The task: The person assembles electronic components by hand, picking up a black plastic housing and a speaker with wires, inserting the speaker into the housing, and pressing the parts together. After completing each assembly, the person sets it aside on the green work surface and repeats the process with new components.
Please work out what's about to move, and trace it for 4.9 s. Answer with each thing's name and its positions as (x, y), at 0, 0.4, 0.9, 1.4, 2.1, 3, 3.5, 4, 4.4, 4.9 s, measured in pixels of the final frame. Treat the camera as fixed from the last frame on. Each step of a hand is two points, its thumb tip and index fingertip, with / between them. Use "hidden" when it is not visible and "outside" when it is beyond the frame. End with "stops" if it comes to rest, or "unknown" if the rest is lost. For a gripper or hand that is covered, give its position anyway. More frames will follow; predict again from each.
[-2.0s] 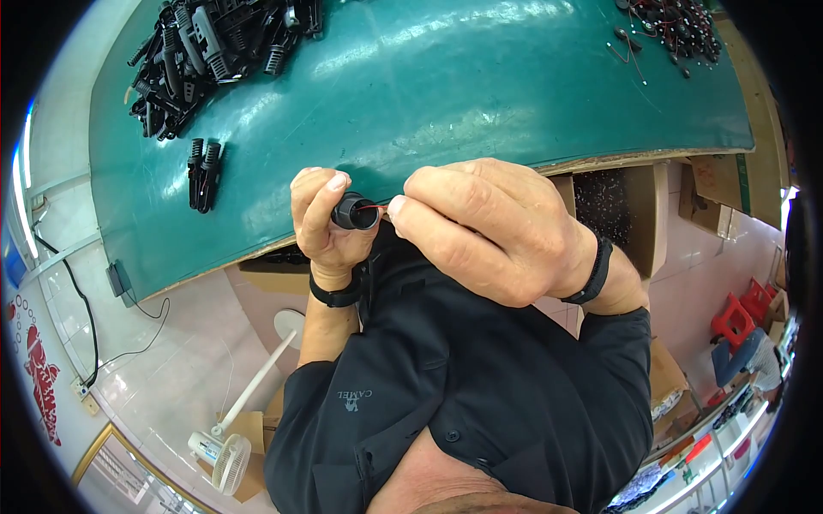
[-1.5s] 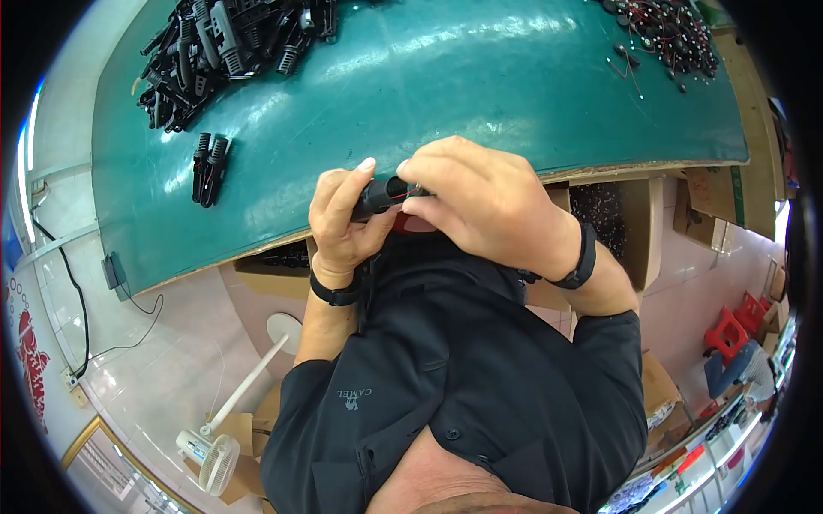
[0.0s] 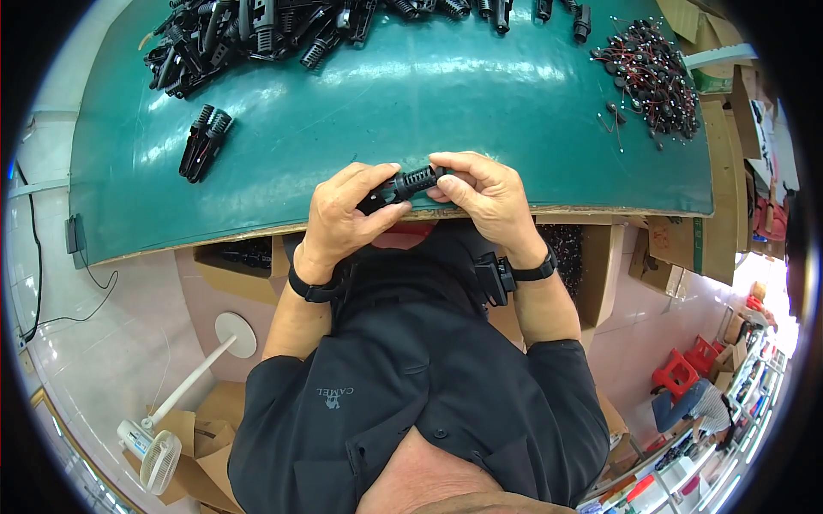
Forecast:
right hand: (441, 180)/(431, 160) (440, 180)/(434, 162) (435, 182)/(432, 158) (441, 190)/(429, 169) (439, 190)/(434, 173) (431, 190)/(432, 164) (416, 207)/(441, 149) (441, 185)/(433, 156) (437, 185)/(437, 155) (396, 210)/(435, 124)

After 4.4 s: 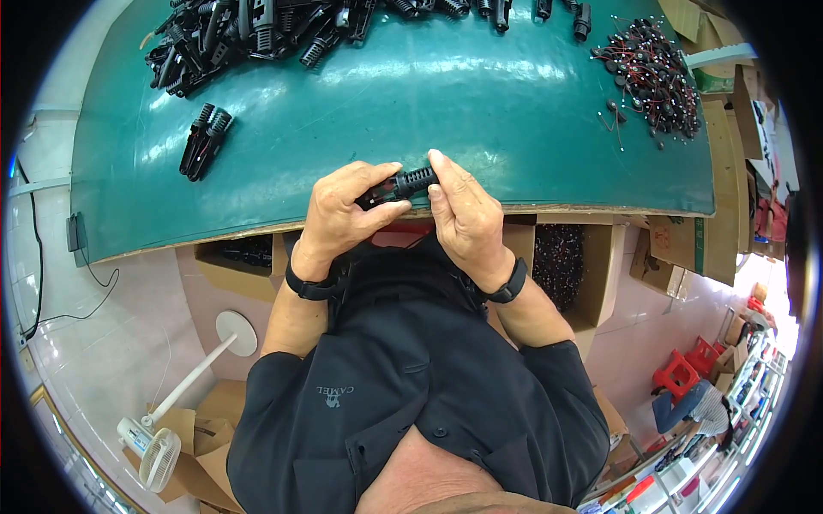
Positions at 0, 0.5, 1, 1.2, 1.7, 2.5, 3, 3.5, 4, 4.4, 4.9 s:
black plastic housing: (393, 189) (393, 186) (393, 189) (391, 191) (392, 186) (389, 186) (390, 189) (383, 187) (250, 155) (223, 150) (209, 147)
left hand: (401, 208)/(398, 165) (400, 204)/(397, 164) (398, 208)/(398, 170) (397, 209)/(397, 171) (399, 208)/(397, 170) (394, 204)/(394, 168) (394, 204)/(395, 170) (387, 206)/(379, 170) (261, 175)/(242, 154) (222, 167)/(203, 153) (218, 162)/(198, 152)
right hand: (435, 182)/(435, 153) (394, 208)/(432, 121) (388, 217)/(432, 111) unknown

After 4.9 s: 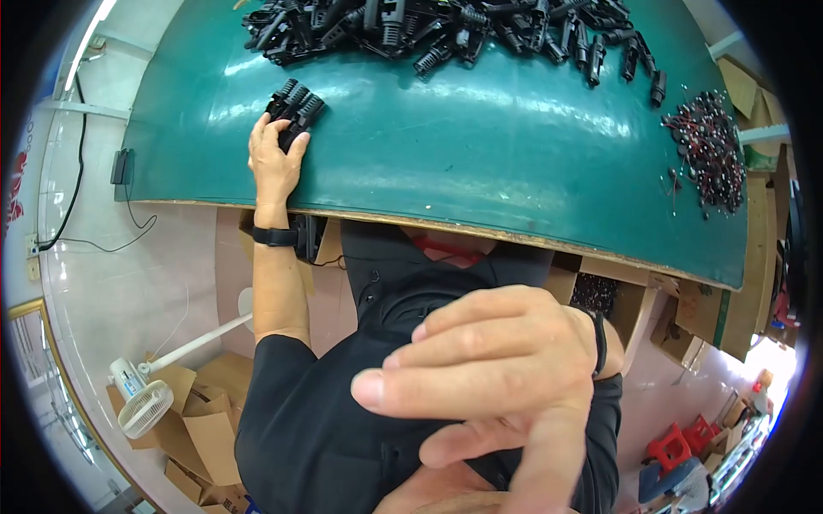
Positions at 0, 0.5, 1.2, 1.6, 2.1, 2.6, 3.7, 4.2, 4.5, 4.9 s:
black plastic housing: (301, 121) (376, 158) (397, 166) (395, 170) (396, 171) (304, 124) (283, 123) stops
black plastic housing: (437, 54) (437, 54) (437, 54) (437, 54) (437, 54) (437, 54) (428, 83) (466, 173) (427, 161) (401, 139)
small round speaker with wires: (671, 173) (671, 173) (671, 173) (671, 173) (671, 173) (671, 173) (671, 173) (671, 173) (661, 172) (640, 168)
left hand: (307, 137)/(288, 122) (377, 174)/(358, 150) (398, 186)/(383, 160) (398, 188)/(384, 161) (399, 189)/(384, 163) (302, 137)/(286, 120) (300, 159)/(272, 131) (452, 183)/(459, 147) (442, 181)/(439, 147) (417, 154)/(413, 127)
right hand: (430, 463)/outside (422, 189)/(427, 127) (422, 190)/(428, 131) (422, 189)/(425, 133) (423, 190)/(428, 133) (425, 186)/(432, 135) (437, 93)/(415, 77) (478, 194)/(479, 159) (654, 168)/(661, 157) (667, 170)/(671, 162)

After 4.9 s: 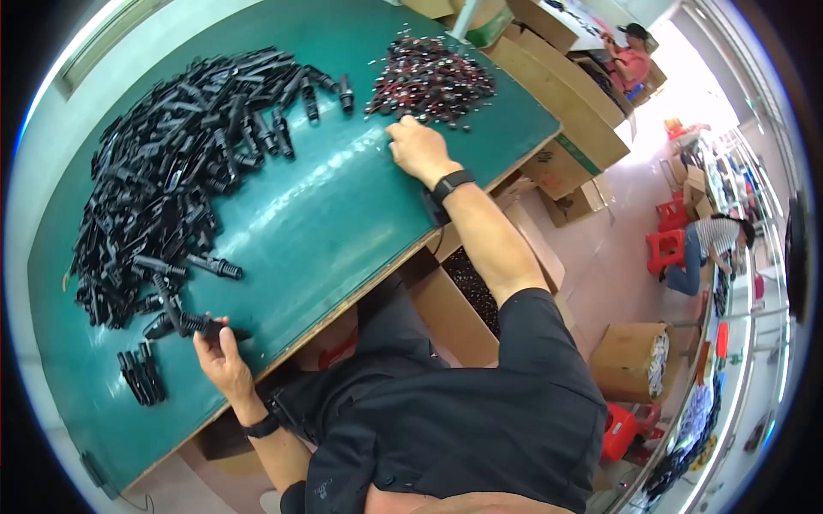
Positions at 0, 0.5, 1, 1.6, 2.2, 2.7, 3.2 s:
black plastic housing: (210, 329) (239, 337) (243, 355) (249, 351) (252, 334) stops
small round speaker with wires: (354, 182) (309, 227) (267, 325) (271, 338) (268, 317) (272, 287) (272, 291)
left hand: (223, 331)/(209, 315) (249, 348)/(236, 316) (255, 357)/(244, 332) (258, 351)/(245, 328) (258, 352)/(245, 325) (249, 348)/(239, 325) (266, 350)/(246, 323)
right hand: (394, 145)/(393, 136) (307, 240)/(297, 225) (270, 330)/(246, 314) (276, 344)/(251, 336) (273, 326)/(252, 315) (276, 297)/(262, 281) (276, 299)/(262, 285)

